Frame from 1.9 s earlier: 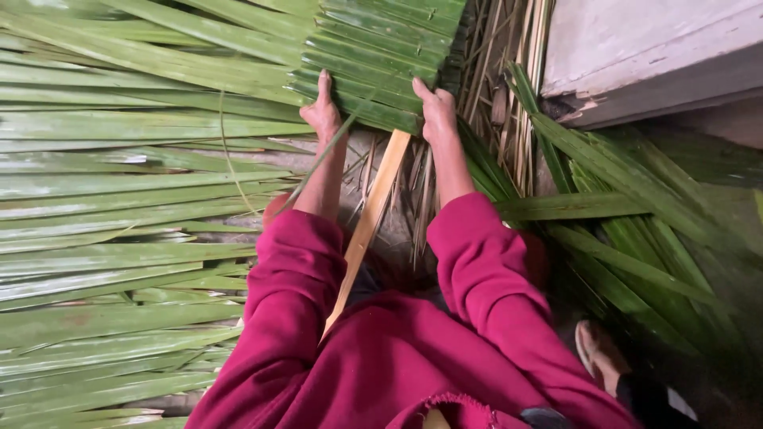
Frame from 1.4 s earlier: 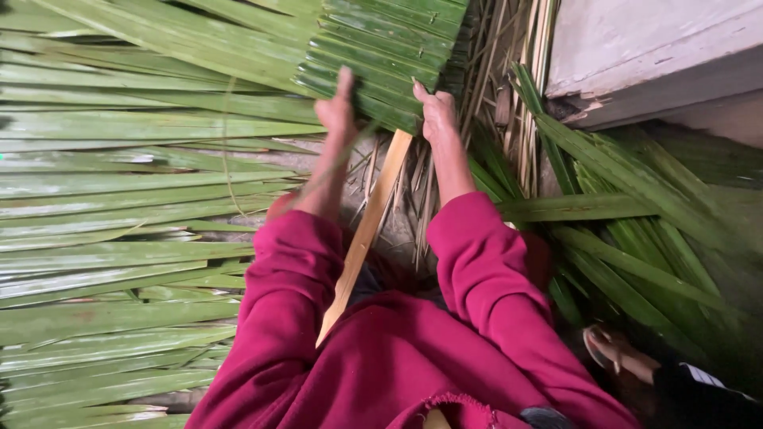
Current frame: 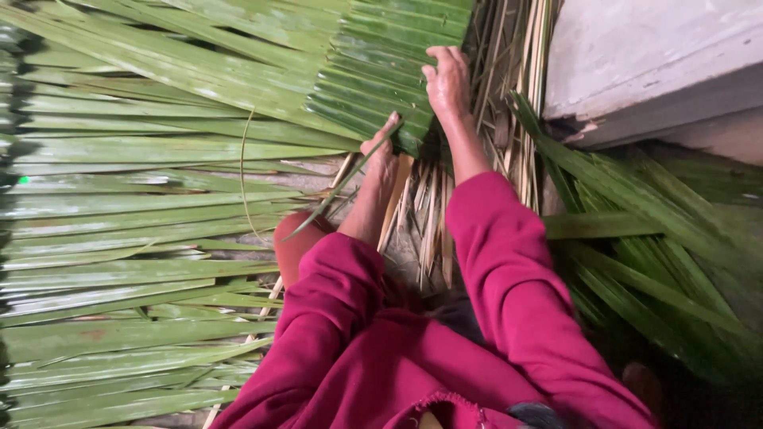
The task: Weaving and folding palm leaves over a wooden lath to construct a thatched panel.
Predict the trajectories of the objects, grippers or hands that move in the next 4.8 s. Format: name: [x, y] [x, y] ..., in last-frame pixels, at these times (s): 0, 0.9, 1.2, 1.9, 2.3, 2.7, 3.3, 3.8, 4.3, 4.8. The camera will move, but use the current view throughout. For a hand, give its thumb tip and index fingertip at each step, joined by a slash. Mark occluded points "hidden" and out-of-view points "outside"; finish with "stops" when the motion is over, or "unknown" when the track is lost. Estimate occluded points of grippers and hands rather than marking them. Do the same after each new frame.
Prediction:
wooden lath: [392, 203] [389, 203] [389, 203] [390, 203] [386, 213] [383, 220] stops
thin stitching strip: [246, 197] [475, 55] [455, 51] [212, 49] [208, 62] [261, 233] [238, 220] stops
left hand: [393, 116]/[394, 123] [395, 108]/[386, 125] [395, 109]/[385, 123] [396, 112]/[387, 124] [397, 102]/[389, 115] [405, 99]/[391, 114] [397, 103]/[386, 121] stops
right hand: [431, 71]/[429, 53] [416, 98]/[421, 104] [411, 102]/[416, 106] [407, 110]/[413, 114] [430, 120]/[439, 105] [429, 122]/[425, 118] [426, 130]/[430, 121] [425, 137]/[417, 129] [415, 125]/[424, 114] [419, 128]/[414, 121]

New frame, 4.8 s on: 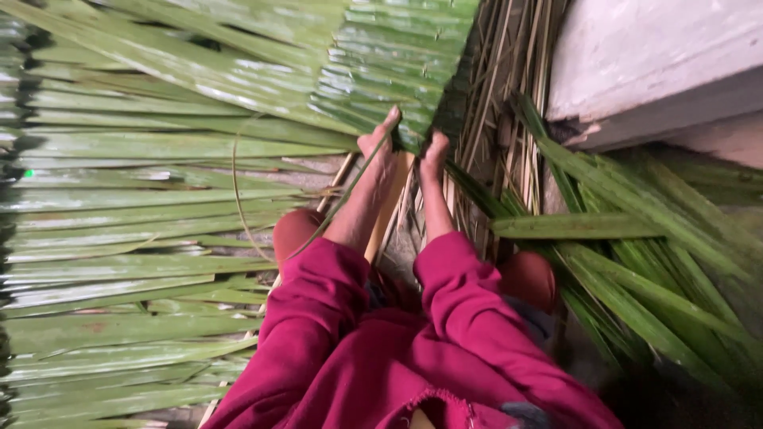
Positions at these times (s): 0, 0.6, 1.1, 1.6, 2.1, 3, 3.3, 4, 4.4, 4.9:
folded palm-leaf thatch panel: [391, 69] [383, 72] [378, 75] [385, 76] [385, 85] [391, 67] [389, 73] [387, 77] [384, 77] [388, 72]
wooden lath: [381, 224] [381, 219] [365, 242] stops
thin stitching strip: [243, 220] [240, 221] [239, 211] [244, 183] [447, 130] [422, 29] [421, 40] [421, 52] [418, 56] [423, 49]
left hand: [396, 111]/[388, 129] [391, 115]/[385, 128] [387, 141]/[383, 157] [389, 140]/[393, 111] [394, 141]/[393, 114] [393, 136]/[394, 107] [393, 131]/[398, 107] [392, 137]/[397, 110] stops
right hand: [421, 132]/[417, 124] [401, 117]/[404, 122] [396, 140]/[395, 134] [399, 146]/[394, 140] [494, 72]/[545, 36] [431, 95]/[435, 75] [394, 136]/[400, 131] [392, 131]/[395, 138] [389, 141]/[392, 132] [393, 137]/[397, 131]

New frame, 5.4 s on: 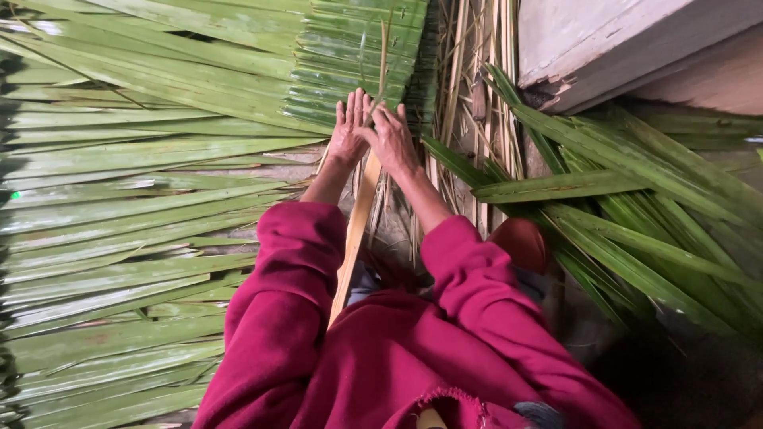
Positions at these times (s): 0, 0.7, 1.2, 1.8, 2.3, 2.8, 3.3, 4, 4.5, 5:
thin stitching strip: [384, 54] [388, 44] [389, 38] [387, 34] [384, 32] [387, 35] [385, 38] [387, 40] [376, 142] [335, 142]
right hand: [357, 129]/[368, 113] [361, 128]/[369, 128] [369, 126]/[371, 126] [356, 130]/[364, 136] [350, 142]/[347, 142] [352, 138]/[361, 137] [361, 130]/[366, 132] [362, 117]/[358, 125] [355, 139]/[348, 138] [349, 162]/[344, 159]

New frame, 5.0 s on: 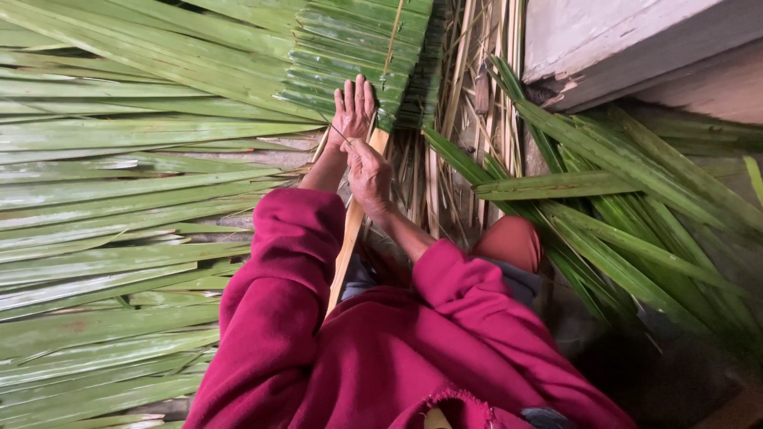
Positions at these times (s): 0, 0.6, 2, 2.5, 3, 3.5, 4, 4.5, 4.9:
folded palm-leaf thatch panel: [355, 58] [363, 57] [356, 38] [377, 58] stops
wooden lath: [351, 232] [355, 226] [350, 227] [391, 219] stops
thin stitching strip: [336, 129] [354, 147] [362, 103] stops
long green palm leaf: [558, 185] [558, 185] [558, 185] [558, 185] [558, 185] [540, 172] [475, 210] [470, 228] [470, 213]
long green palm leaf: [632, 244] [632, 244] [632, 244] [632, 244] [632, 244] [632, 244] [632, 244] [631, 295] [558, 228]
left hand: [370, 102]/[366, 82] [375, 106]/[370, 81] [344, 89]/[348, 66] [345, 113]/[343, 72] [332, 133]/[332, 111] [333, 141]/[334, 123] [458, 164]/[443, 160] [456, 173]/[451, 177] [452, 166]/[449, 158]
right hand: [350, 150]/[345, 147] [347, 157]/[345, 148] [365, 154]/[368, 157] [397, 160]/[397, 154] [559, 220]/[560, 182] [539, 174]/[546, 163] [482, 219]/[477, 198] [548, 249]/[556, 235] [515, 168]/[526, 156]

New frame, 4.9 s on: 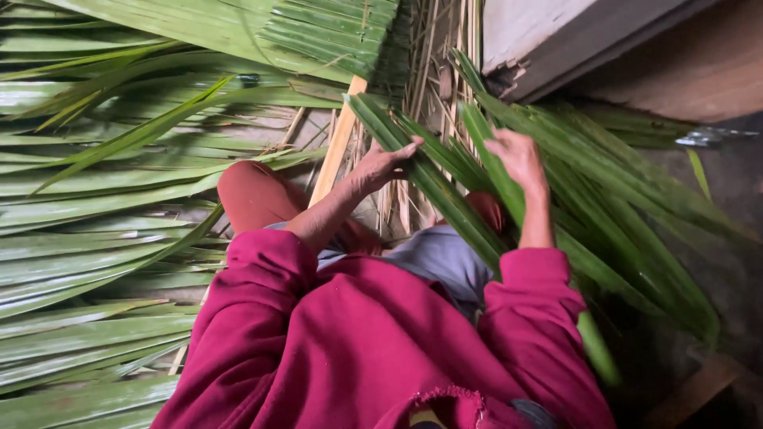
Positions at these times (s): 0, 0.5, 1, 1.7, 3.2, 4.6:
long green palm leaf: [439, 191] [439, 178] [434, 178] [441, 140] [424, 142] [423, 144]
long green palm leaf: [525, 203] [456, 171] [450, 171] [459, 135] [434, 139] [443, 142]
left hand: [421, 144]/[419, 136] [432, 152]/[431, 140] [432, 143]/[424, 134] [323, 83]/[319, 90] [310, 74]/[305, 80] [351, 95]/[334, 106]
right hand: [485, 146]/[495, 134] [423, 124]/[427, 117] [412, 122]/[415, 115] [375, 105]/[375, 93] [357, 97]/[387, 104] [354, 95]/[373, 102]

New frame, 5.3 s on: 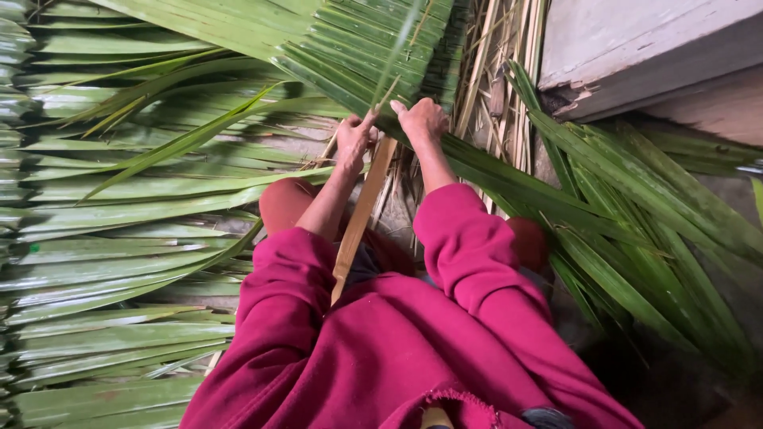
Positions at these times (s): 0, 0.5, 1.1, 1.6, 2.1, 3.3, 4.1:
folded palm-leaf thatch panel: [370, 50] [370, 50] [382, 44] [385, 35] [383, 26] [381, 35] [381, 35]
wooden lath: [361, 217] [361, 217] [371, 209] [363, 226] [371, 205] [366, 197] [366, 197]
long green palm leaf: [465, 164] [467, 164] [461, 158] [395, 119] [304, 88] [262, 120] [262, 104]
long green palm leaf: [489, 168] [488, 165] [479, 143] [397, 110] [310, 74] [266, 107] [266, 90]
left hand: [376, 110]/[369, 125] [391, 106]/[373, 116] [397, 100]/[387, 112] [381, 95]/[373, 124] [346, 67]/[322, 73] [325, 98]/[326, 109] [331, 84]/[328, 104]
right hand: [398, 105]/[417, 116] [398, 105]/[418, 116] [399, 104]/[413, 114] [403, 96]/[411, 104] [402, 93]/[412, 98] [419, 107]/[419, 104] [421, 101]/[423, 103]

